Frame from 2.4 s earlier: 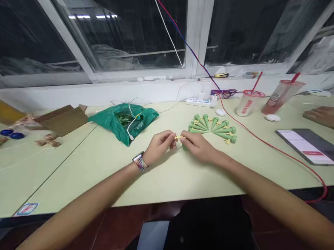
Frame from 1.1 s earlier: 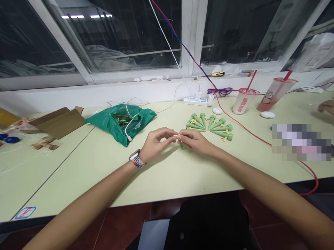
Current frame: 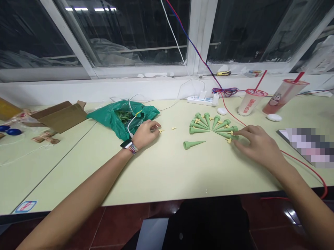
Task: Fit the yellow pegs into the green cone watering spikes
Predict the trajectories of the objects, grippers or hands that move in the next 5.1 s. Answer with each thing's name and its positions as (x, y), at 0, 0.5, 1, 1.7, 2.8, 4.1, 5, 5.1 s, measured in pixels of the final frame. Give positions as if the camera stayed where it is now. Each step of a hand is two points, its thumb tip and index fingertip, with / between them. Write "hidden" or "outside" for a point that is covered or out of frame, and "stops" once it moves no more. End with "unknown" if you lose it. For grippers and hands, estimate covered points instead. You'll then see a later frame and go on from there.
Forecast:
green cone watering spike: (226, 136) (232, 143) (190, 136) (180, 132) (155, 113) (204, 139) (205, 142) hidden
yellow cross-shaped peg: (229, 141) (237, 147) (196, 140) (185, 134) (220, 105) (216, 113) (198, 124) (192, 125)
left hand: (157, 131)/(161, 128) (159, 130)/(162, 127) (175, 135)/(179, 130) (182, 139)/(180, 133) (162, 116)/(158, 102) (204, 147)/(207, 144) (196, 130)/(194, 123) (193, 127)/(189, 129)
right hand: (235, 140)/(234, 135) (240, 145)/(237, 141) (201, 134)/(192, 128) (184, 136)/(183, 137) (214, 110)/(217, 116) (210, 109)/(213, 115) (193, 115)/(197, 129) (190, 114)/(193, 130)

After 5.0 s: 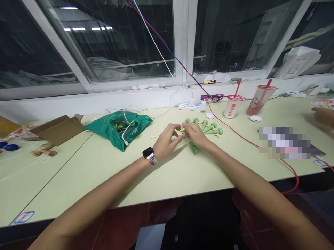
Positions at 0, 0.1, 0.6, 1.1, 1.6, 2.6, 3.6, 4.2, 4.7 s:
yellow cross-shaped peg: (182, 129) (177, 131) (168, 129) (169, 134) (168, 134) (167, 136) (167, 137) (167, 133) (168, 133)
left hand: (184, 135)/(182, 129) (180, 133)/(178, 135) (170, 128)/(163, 137) (170, 131)/(168, 142) (169, 131)/(166, 141) (169, 132)/(161, 141) (169, 133)/(163, 142) (171, 135)/(171, 131) (168, 129)/(167, 137)
right hand: (180, 122)/(185, 134) (176, 122)/(182, 135) (168, 125)/(174, 134) (167, 129)/(170, 142) (169, 131)/(172, 139) (168, 137)/(170, 140) (169, 138)/(171, 140) (171, 130)/(174, 136) (172, 136)/(170, 136)

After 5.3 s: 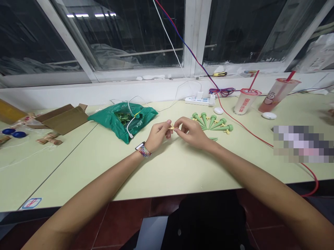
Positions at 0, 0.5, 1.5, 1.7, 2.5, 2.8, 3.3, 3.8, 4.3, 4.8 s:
green cone watering spike: (224, 128) (224, 128) (224, 128) (224, 128) (224, 128) (224, 128) (224, 128) (228, 131) (233, 132) (231, 126)
yellow cross-shaped peg: (172, 128) (174, 128) (159, 136) (158, 136) (159, 136) (159, 134) (159, 134) hidden hidden hidden
small yellow pin: hidden hidden (178, 131) (171, 131) stops
yellow cross-shaped peg: (228, 131) (228, 131) (228, 131) (228, 131) (228, 131) (228, 131) (228, 131) (230, 136) (235, 137) (231, 131)
left hand: (172, 121)/(172, 133) (173, 123)/(172, 122) (157, 136)/(159, 136) (156, 136)/(157, 137) (158, 137)/(159, 137) (158, 136)/(160, 136) (158, 135)/(159, 136) (168, 132)/(171, 131) (175, 130)/(176, 130) (174, 129)/(176, 124)
right hand: (175, 129)/(177, 130) (177, 128)/(178, 128) (180, 132)/(178, 132) (177, 132)/(174, 134) (179, 130)/(179, 132) (181, 128)/(179, 129) (221, 119)/(221, 120) (232, 132)/(230, 130) (236, 134)/(235, 132) (233, 128)/(234, 126)

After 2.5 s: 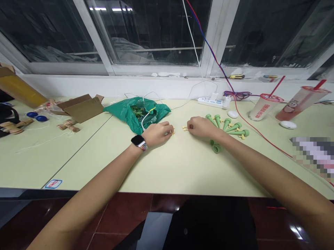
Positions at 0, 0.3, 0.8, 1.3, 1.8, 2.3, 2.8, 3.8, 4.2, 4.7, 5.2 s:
green cone watering spike: (217, 149) (217, 149) (217, 149) (217, 149) (217, 149) (217, 149) (217, 149) (217, 149) (217, 149) (217, 149) (228, 144)
green cone watering spike: (213, 143) (213, 143) (213, 143) (213, 143) (213, 143) (213, 143) (213, 143) (213, 143) (213, 143) (221, 142) (228, 141)
green cone watering spike: (239, 133) (239, 133) (239, 133) (242, 135) (249, 136) (248, 130) (210, 119) (219, 124) (196, 104) (226, 131) hidden
yellow cross-shaped peg: (243, 137) (243, 137) (243, 137) (245, 140) (251, 142) (249, 136) (213, 126) (228, 126) (274, 118) (244, 125) (240, 126)
left hand: (170, 133)/(172, 134) (170, 133)/(172, 133) (170, 132)/(171, 133) (182, 130)/(184, 129) (188, 129)/(188, 128) (187, 127)/(189, 122) (213, 123)/(209, 121) (228, 128)/(228, 119) (207, 108)/(201, 100) (222, 133)/(226, 128) (231, 147)/(227, 140)
right hand: (191, 129)/(191, 131) (193, 128)/(192, 128) (237, 122)/(237, 124) (247, 136)/(244, 135) (252, 139)/(250, 138) (250, 133)/(250, 130) (211, 121)/(211, 112) (224, 125)/(226, 133) (265, 119)/(262, 127) (242, 123)/(240, 129) (241, 125)/(237, 130)

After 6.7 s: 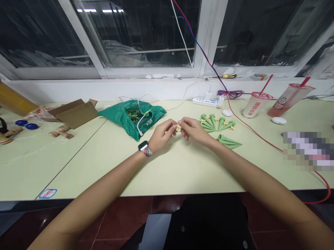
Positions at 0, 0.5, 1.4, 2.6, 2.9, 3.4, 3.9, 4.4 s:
yellow cross-shaped peg: (178, 127) (180, 131) (181, 133) (182, 133) (181, 132) stops
left hand: (178, 125)/(178, 130) (182, 130)/(177, 137) (181, 136)/(177, 139) (184, 128)/(177, 140) (183, 128)/(174, 140) (185, 131)/(181, 139) (184, 135)/(183, 131) (181, 132)/(178, 139)
right hand: (177, 120)/(181, 129) (181, 130)/(185, 139) (178, 124)/(188, 137) (183, 125)/(186, 137) (183, 129)/(186, 136) (184, 127)/(185, 138) (185, 126)/(184, 136) (185, 126)/(187, 137)

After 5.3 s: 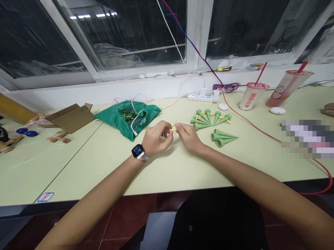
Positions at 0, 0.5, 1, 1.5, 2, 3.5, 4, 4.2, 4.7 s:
yellow cross-shaped peg: (173, 128) (174, 128) (175, 127) (169, 131) (165, 130) (164, 129) (164, 129) hidden hidden
left hand: (173, 133)/(171, 132) (173, 131)/(172, 130) (173, 131)/(172, 132) (167, 128)/(164, 134) (166, 134)/(159, 140) (163, 133)/(160, 135) (161, 132)/(160, 134) (163, 134)/(163, 135) (164, 134)/(164, 135)
right hand: (176, 123)/(181, 134) (177, 121)/(182, 133) (178, 121)/(183, 133) (181, 130)/(179, 130) (182, 132)/(177, 132) (177, 131)/(173, 130) (221, 123)/(217, 123) (231, 121)/(224, 119) (233, 121)/(228, 118)

